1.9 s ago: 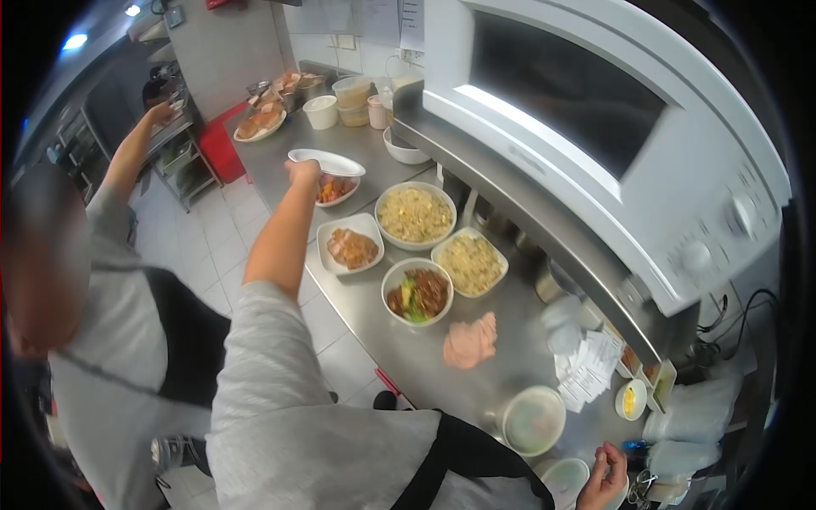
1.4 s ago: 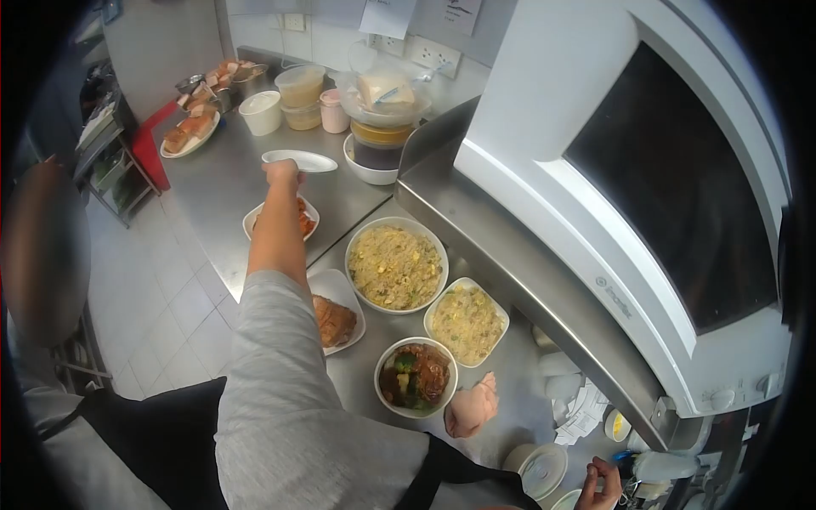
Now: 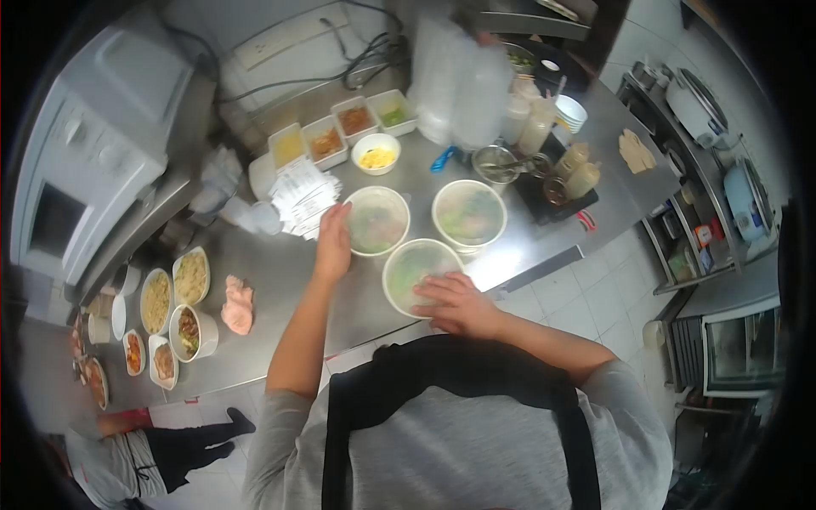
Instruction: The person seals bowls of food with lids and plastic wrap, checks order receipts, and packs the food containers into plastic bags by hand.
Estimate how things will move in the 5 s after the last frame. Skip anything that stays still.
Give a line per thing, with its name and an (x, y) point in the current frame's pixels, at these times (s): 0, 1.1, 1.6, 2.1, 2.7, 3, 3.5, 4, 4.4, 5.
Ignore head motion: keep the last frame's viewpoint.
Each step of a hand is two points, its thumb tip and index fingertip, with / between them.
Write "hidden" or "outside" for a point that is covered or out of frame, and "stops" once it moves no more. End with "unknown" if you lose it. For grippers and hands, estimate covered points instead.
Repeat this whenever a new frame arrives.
lidded paper food bowl: (422, 277) (422, 277) (422, 277) (422, 277) (422, 277) (422, 277) (422, 277) (334, 295) (339, 289) (339, 289)
strip of clear tape: hidden hidden (623, 182) (570, 205) (431, 262) (354, 276) hidden hidden hidden hidden
left hand: (342, 230)/(344, 206) (639, 207)/(634, 197) (596, 158)/(588, 166) (582, 170)/(577, 170) (371, 292)/(341, 315) (322, 311)/(300, 324) (300, 333)/(289, 326) (314, 305)/(294, 294) (336, 283)/(296, 268) (352, 277)/(316, 261)
right hand: (436, 326)/(419, 311) (575, 144)/(575, 137) (657, 216)/(659, 195) (617, 241)/(615, 223) (484, 226)/(473, 208) (399, 254)/(390, 238) (363, 267)/(359, 256) (355, 275)/(347, 249) unknown

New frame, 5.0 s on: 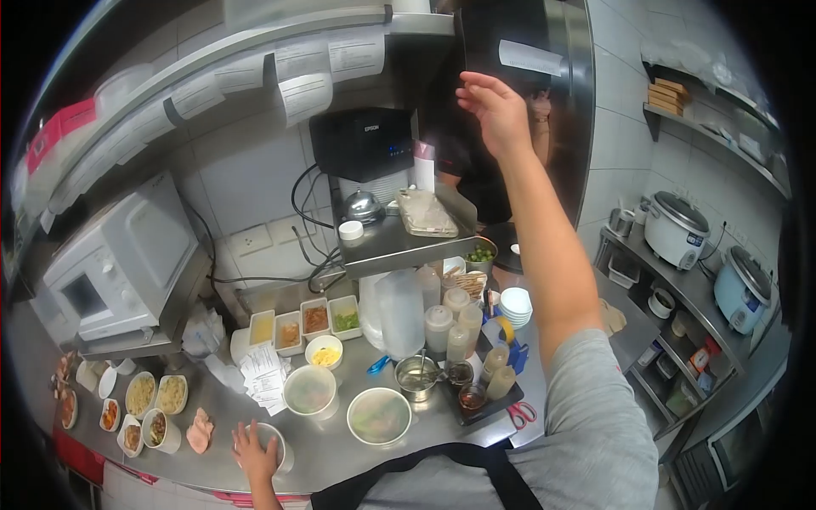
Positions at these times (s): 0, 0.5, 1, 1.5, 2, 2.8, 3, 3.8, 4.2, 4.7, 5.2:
right hand: (471, 86)/(464, 76) (366, 51)/(391, 39) (361, 77)/(396, 73) (353, 67)/(358, 62) (351, 67)/(356, 61) (350, 66)/(355, 62) (350, 66)/(355, 62) (357, 74)/(355, 78) (553, 293)/(554, 287) (517, 336)/(524, 333) (578, 358)/(581, 330)

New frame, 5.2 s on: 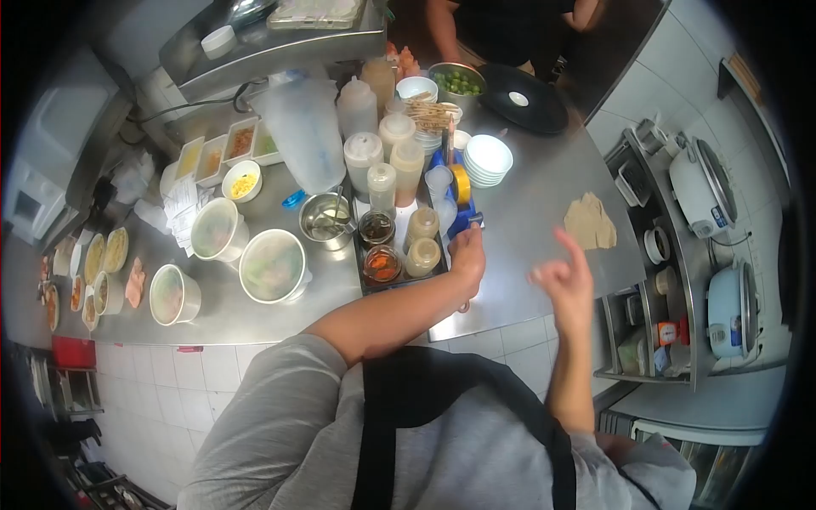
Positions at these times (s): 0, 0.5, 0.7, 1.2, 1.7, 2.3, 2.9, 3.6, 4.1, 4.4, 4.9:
lidded paper food bowl: (274, 266) (274, 266) (274, 266) (274, 266) (274, 266) (239, 292) (232, 292) stops
strip of clear tape: (507, 250) (508, 279) (502, 281) (535, 260) (267, 272) hidden hidden hidden hidden hidden hidden
strip of clear tape: hidden hidden hidden hidden hidden hidden hidden (509, 290) (510, 313) (310, 272) (214, 219)
left hand: (475, 226)/(474, 237) (479, 224)/(473, 237) (477, 228)/(469, 238) (502, 218)/(491, 214) (245, 310)/(230, 312) (199, 304)/(204, 290) (266, 316)/(299, 293) (476, 220)/(470, 231) (504, 238)/(496, 233) (241, 229)/(204, 219) (188, 241)/(178, 226)
right hand: (533, 274)/(553, 235) (538, 325)/(556, 289) (528, 332)/(544, 297) (561, 304)/(572, 273) (283, 221)/(269, 214) (260, 248)/(269, 241) (483, 198)/(493, 192) (537, 345)/(560, 316) (524, 348)/(539, 323) (399, 307)/(406, 262) (257, 202)/(255, 186)

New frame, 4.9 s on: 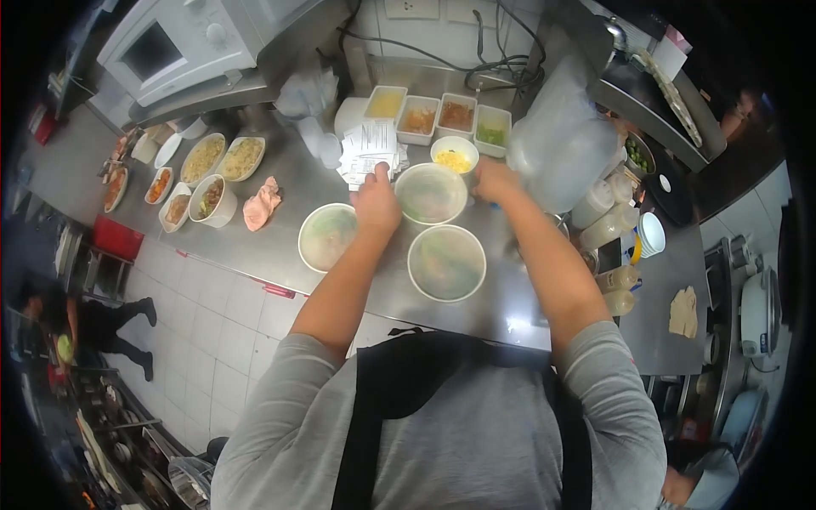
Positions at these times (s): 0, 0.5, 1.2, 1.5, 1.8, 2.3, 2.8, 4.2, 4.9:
lidded paper food bowl: (329, 236) (329, 236) (329, 236) (329, 236) (329, 236) (329, 236) (337, 245) (351, 227) (351, 227)
lidded paper food bowl: (446, 263) (446, 263) (446, 263) (446, 263) (446, 263) (446, 263) (493, 274) (419, 193) (419, 193)
lidded paper food bowl: (430, 194) (430, 194) (433, 217) (429, 218) (420, 218) (422, 219) (430, 235) stops
left hand: (390, 191)/(384, 170) (410, 197)/(410, 194) (428, 185)/(438, 182) (429, 188)/(440, 184) (422, 186)/(430, 182) (419, 188)/(419, 184) (313, 223)/(318, 220) (490, 321)/(491, 313) (436, 321)/(431, 317)
right hand: (483, 189)/(483, 171) (492, 197)/(491, 195) (456, 190)/(451, 192) (468, 194)/(469, 193) (451, 205)/(453, 204) (460, 202)/(465, 195) (531, 262)/(532, 270) (495, 320)/(499, 304) (495, 320)/(498, 305)

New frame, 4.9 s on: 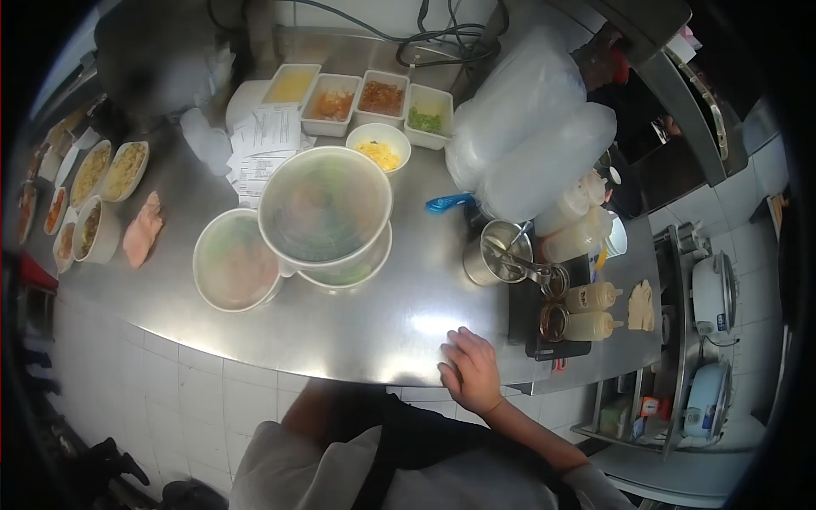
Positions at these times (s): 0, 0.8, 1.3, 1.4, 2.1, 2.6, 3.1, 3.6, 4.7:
red plastic bag: hidden hidden hidden hidden (279, 505) outside (382, 488) outside outside
left hand: (365, 349)/(358, 344) (372, 353)/(367, 351) (369, 351)/(364, 349) (367, 356)/(363, 353) outside/(390, 509) outside/(239, 509) outside/(356, 484) outside outside
right hand: (445, 367)/(447, 349) (445, 368)/(443, 348) (445, 368)/(448, 347) (448, 370)/(450, 349) (372, 468)/(349, 439) (436, 476)/(434, 470) (398, 492)/(395, 478) (416, 506)/(411, 492) outside

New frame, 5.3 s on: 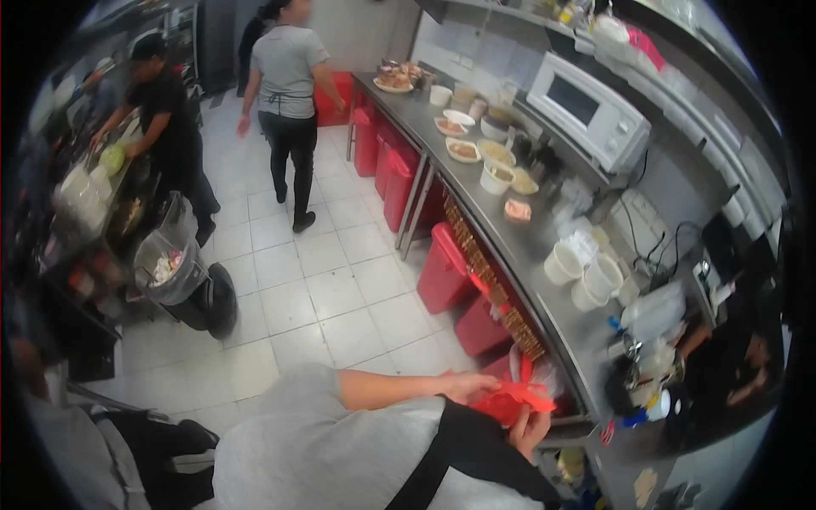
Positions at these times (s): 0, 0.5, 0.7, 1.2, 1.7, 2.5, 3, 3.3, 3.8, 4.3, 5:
lidded paper food bowl: (604, 277) (604, 277) (604, 277) (604, 277) (604, 277) (604, 277) (604, 277) (609, 309) (629, 342) (614, 297) (615, 289)
lidded paper food bowl: (585, 296) (585, 296) (585, 296) (585, 296) (585, 296) (585, 296) (585, 296) (586, 321) (601, 356) (593, 313) (599, 301)
red plastic bag: (513, 400) (528, 429) (559, 436) (570, 464) (566, 480) (538, 349) (576, 230) (615, 253) (616, 297) (592, 289) (587, 300)
left hand: (500, 385)/(511, 388) (575, 398)/(575, 395) (588, 461)/(596, 440) (557, 474)/(568, 459) (557, 495)/(578, 478) (497, 332)/(516, 314) (545, 231)/(565, 197) (601, 234)/(621, 202) (600, 302)/(610, 271) (586, 302)/(590, 266) (572, 313)/(574, 306)
right hand: (521, 405)/(525, 399) (576, 459)/(599, 446) (597, 448)/(619, 429) (593, 470)/(612, 458) (593, 468)/(612, 453) (580, 370)/(574, 359) (598, 305)/(593, 305) (600, 332)/(601, 331) (619, 372)/(614, 372) (604, 319)/(607, 317) (566, 265)/(560, 269)

